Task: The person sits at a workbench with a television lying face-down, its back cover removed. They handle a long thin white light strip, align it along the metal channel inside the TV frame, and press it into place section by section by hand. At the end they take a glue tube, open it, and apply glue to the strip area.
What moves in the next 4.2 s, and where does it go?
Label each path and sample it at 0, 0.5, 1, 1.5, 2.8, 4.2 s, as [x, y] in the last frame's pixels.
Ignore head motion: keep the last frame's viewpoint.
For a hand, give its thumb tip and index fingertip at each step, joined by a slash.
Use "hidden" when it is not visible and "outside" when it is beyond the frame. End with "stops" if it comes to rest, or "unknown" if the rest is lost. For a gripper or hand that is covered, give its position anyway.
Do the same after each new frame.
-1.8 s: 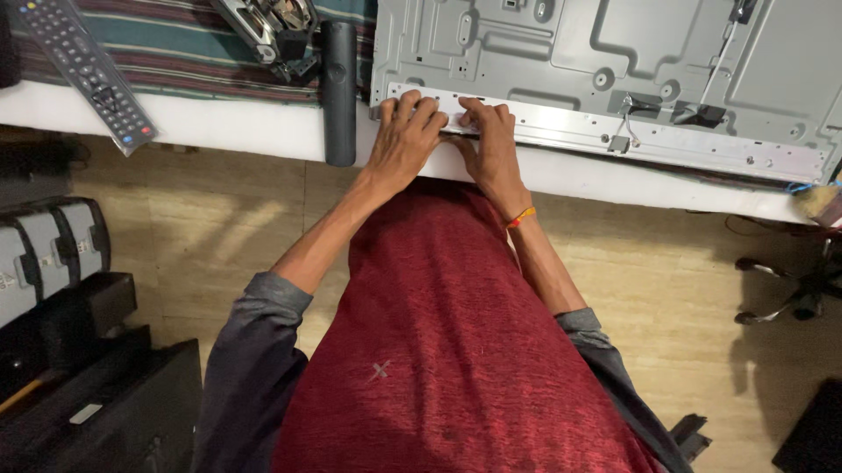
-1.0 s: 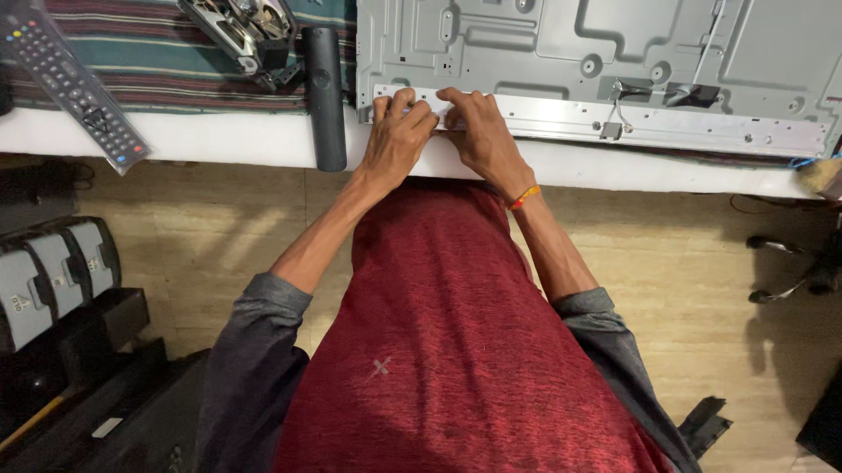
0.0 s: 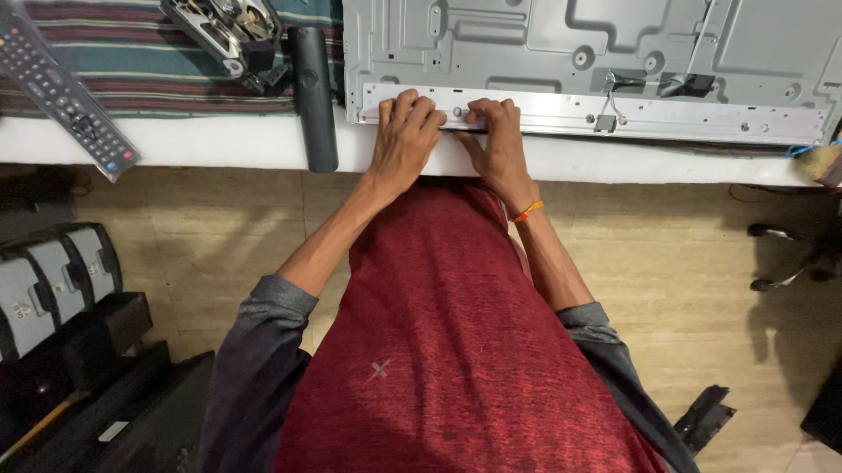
left hand: [441, 131]/[441, 120] [446, 128]/[454, 119] [459, 136]/[463, 122] [464, 128]/[467, 125] [494, 142]/[499, 124] [518, 135]/[521, 126]
right hand: [459, 135]/[470, 106] [466, 127]/[470, 110] [476, 135]/[485, 108] [479, 128]/[487, 108] [508, 139]/[526, 100] [538, 138]/[545, 104]

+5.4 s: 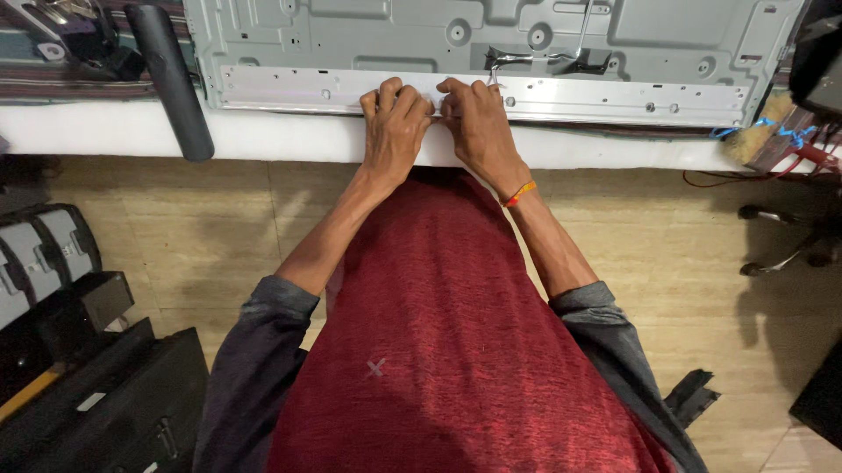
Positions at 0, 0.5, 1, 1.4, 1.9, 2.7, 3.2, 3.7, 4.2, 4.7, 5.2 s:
left hand: [431, 119]/[430, 108] [449, 119]/[455, 107] [454, 121]/[455, 109] [473, 121]/[477, 108] [473, 124]/[484, 109] [495, 125]/[500, 109] [495, 119]/[503, 110] [517, 123]/[522, 109] [516, 121]/[519, 112] [521, 122]/[533, 111] [541, 128]/[545, 115]
right hand: [449, 118]/[440, 86] [473, 123]/[469, 95] [476, 123]/[477, 102] [494, 123]/[496, 101] [504, 122]/[507, 100] [511, 123]/[522, 96] [515, 120]/[526, 104] [536, 124]/[543, 99] [536, 124]/[546, 109] [544, 120]/[556, 111] [551, 124]/[574, 103]

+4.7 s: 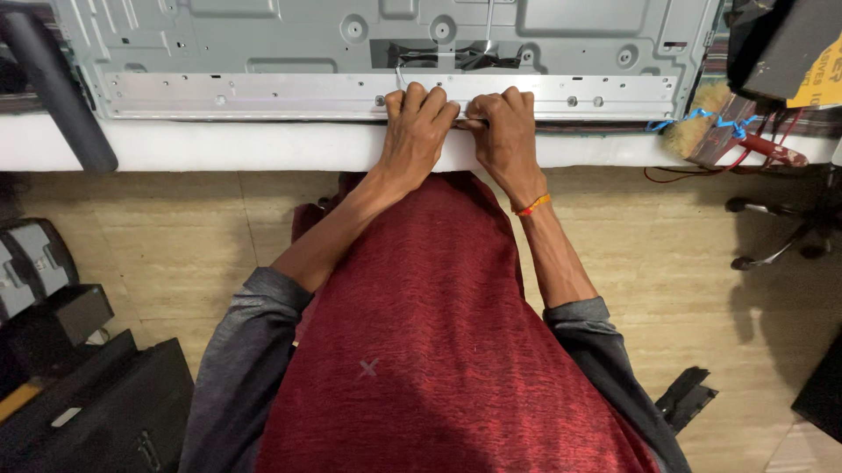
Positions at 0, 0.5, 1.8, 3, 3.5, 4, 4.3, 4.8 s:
left hand: [445, 121]/[454, 109] [466, 127]/[466, 113] [488, 123]/[490, 114] [506, 134]/[509, 119] [517, 133]/[526, 114] [522, 119]/[529, 111] [527, 123]/[530, 111] [542, 122]/[546, 109]
right hand: [469, 118]/[474, 109] [476, 122]/[491, 99] [503, 120]/[511, 110] [532, 129]/[544, 117] [539, 128]/[538, 119] [543, 116]/[552, 110] [541, 119]/[561, 107] [558, 120]/[568, 108]

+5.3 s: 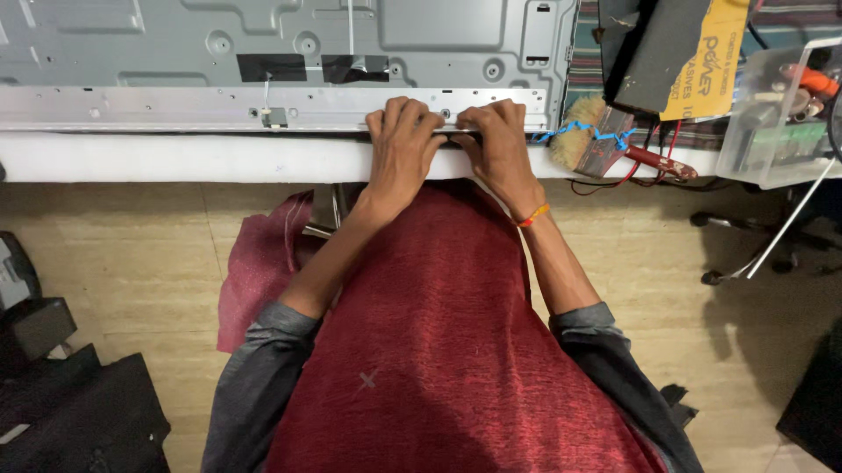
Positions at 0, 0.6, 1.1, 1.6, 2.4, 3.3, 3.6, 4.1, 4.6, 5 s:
left hand: [443, 140]/[441, 125] [449, 134]/[449, 125] [460, 132]/[465, 120] [477, 138]/[480, 121] [492, 130]/[497, 121] [504, 134]/[505, 125] [512, 140]/[515, 126] [513, 134]/[516, 125] [465, 146]/[460, 134] [304, 142]/[294, 139]
right hand: [457, 136]/[461, 119] [466, 132]/[468, 114] [483, 131]/[481, 114] [493, 132]/[504, 104] [506, 132]/[517, 109] [520, 130]/[535, 117] [531, 133]/[559, 104] [536, 129]/[550, 122] [535, 126]/[543, 117] [394, 114]/[400, 102]

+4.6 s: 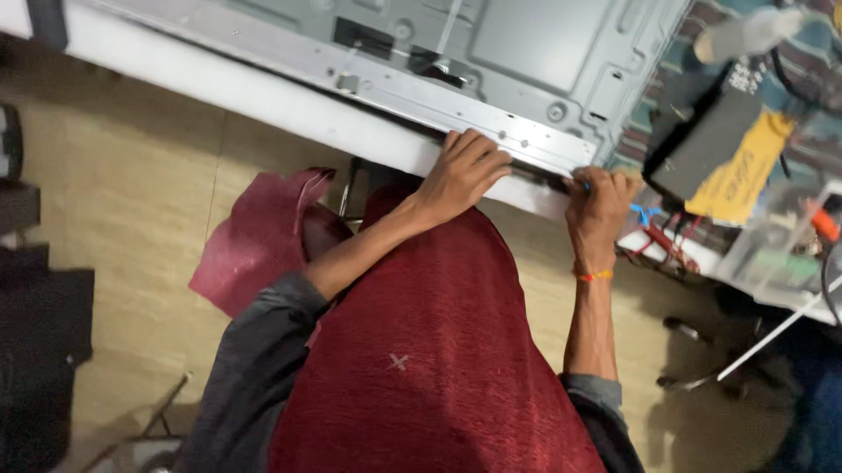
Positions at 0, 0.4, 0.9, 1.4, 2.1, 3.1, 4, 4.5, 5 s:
left hand: [504, 175]/[505, 162] [364, 119]/[357, 113] [347, 93]/[341, 86] [349, 97]/[349, 93] [343, 99]/[347, 92] [333, 92]/[338, 84] [335, 105]/[348, 97] [342, 107]/[349, 101] [342, 102]/[347, 99]
right hand: [569, 180]/[580, 174] [455, 123]/[465, 114] [365, 97]/[368, 87] [361, 93]/[367, 96] [358, 103]/[364, 98] [357, 101]/[363, 106] [364, 104]/[371, 104] stops

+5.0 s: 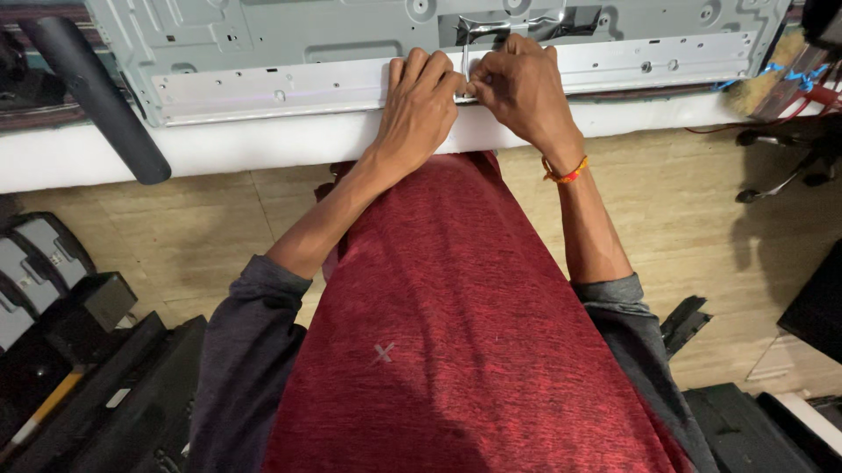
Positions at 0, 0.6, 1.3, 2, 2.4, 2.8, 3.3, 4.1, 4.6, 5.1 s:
long thin white light strip: [460, 92] [459, 92] [463, 89] [463, 91] [463, 93] [468, 92] [671, 232] stops
wooden drawer with grey front: hidden hidden hidden hidden hidden hidden hidden [506, 145] [494, 167] [494, 175]
left hand: [451, 93]/[458, 88] [449, 97]/[457, 89] [450, 95]/[457, 89] [456, 98]/[461, 90] [460, 110]/[458, 85] [457, 107]/[459, 91] [463, 116]/[457, 87] [496, 180]/[483, 155] [481, 227]/[471, 210] [487, 250]/[471, 234]
right hand: [469, 89]/[480, 80] [492, 98]/[478, 90] [483, 92]/[482, 87] [490, 95]/[479, 91] [475, 113]/[476, 90] [480, 110]/[476, 92] [498, 148]/[512, 141] [495, 193]/[496, 178] [516, 214]/[526, 210] [444, 162]/[447, 153]

